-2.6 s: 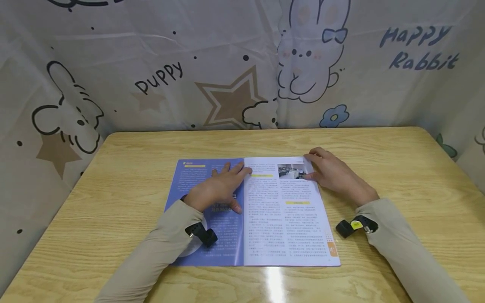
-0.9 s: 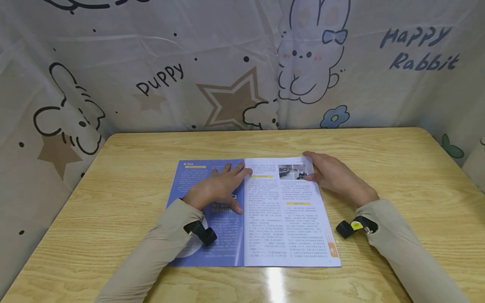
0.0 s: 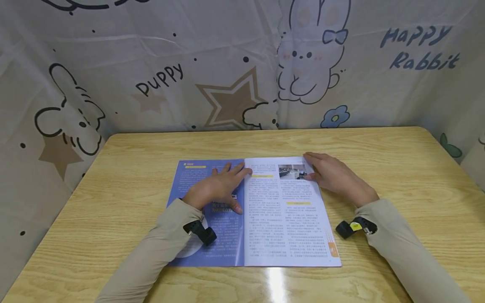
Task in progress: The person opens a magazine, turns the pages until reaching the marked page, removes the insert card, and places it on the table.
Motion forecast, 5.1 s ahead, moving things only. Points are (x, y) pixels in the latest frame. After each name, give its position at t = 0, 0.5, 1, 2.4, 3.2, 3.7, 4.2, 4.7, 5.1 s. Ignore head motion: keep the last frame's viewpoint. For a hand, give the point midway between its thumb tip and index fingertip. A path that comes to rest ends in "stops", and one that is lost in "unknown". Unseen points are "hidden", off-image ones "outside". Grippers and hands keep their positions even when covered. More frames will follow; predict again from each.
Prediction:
left hand: (247, 189) (253, 180) (257, 171) (261, 172) (256, 167) (257, 168) (254, 172) stops

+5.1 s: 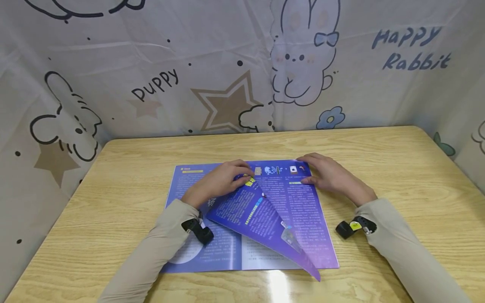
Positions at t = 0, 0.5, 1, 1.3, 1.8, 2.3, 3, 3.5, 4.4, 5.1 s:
left hand: (252, 178) (255, 180) (253, 189) (252, 190) (247, 193) (242, 193) (242, 194) (242, 194) (259, 179) (258, 182)

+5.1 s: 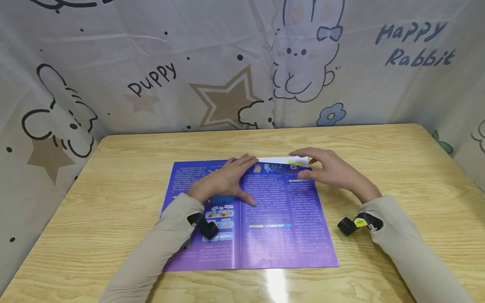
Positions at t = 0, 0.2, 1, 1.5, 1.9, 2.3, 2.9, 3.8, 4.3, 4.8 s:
left hand: (257, 180) (257, 180) (256, 173) (255, 171) (254, 169) (253, 168) (254, 169) (250, 180) (248, 180) (241, 184)

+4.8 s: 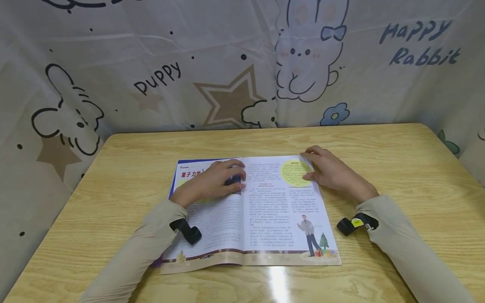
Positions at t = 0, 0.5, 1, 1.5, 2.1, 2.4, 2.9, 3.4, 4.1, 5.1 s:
left hand: (245, 183) (245, 183) (257, 175) (257, 176) (257, 168) (258, 167) (258, 160) (256, 161) (256, 165) (254, 177)
right hand: (300, 164) (301, 166) (299, 166) (297, 168) (299, 161) (302, 153) (306, 149) (303, 163) stops

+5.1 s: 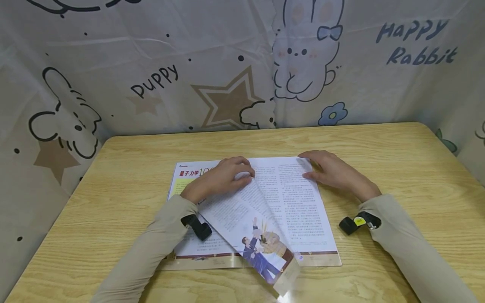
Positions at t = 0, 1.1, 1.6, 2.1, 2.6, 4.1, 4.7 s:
left hand: (252, 178) (247, 179) (238, 186) (239, 186) (245, 175) (252, 169) (255, 165)

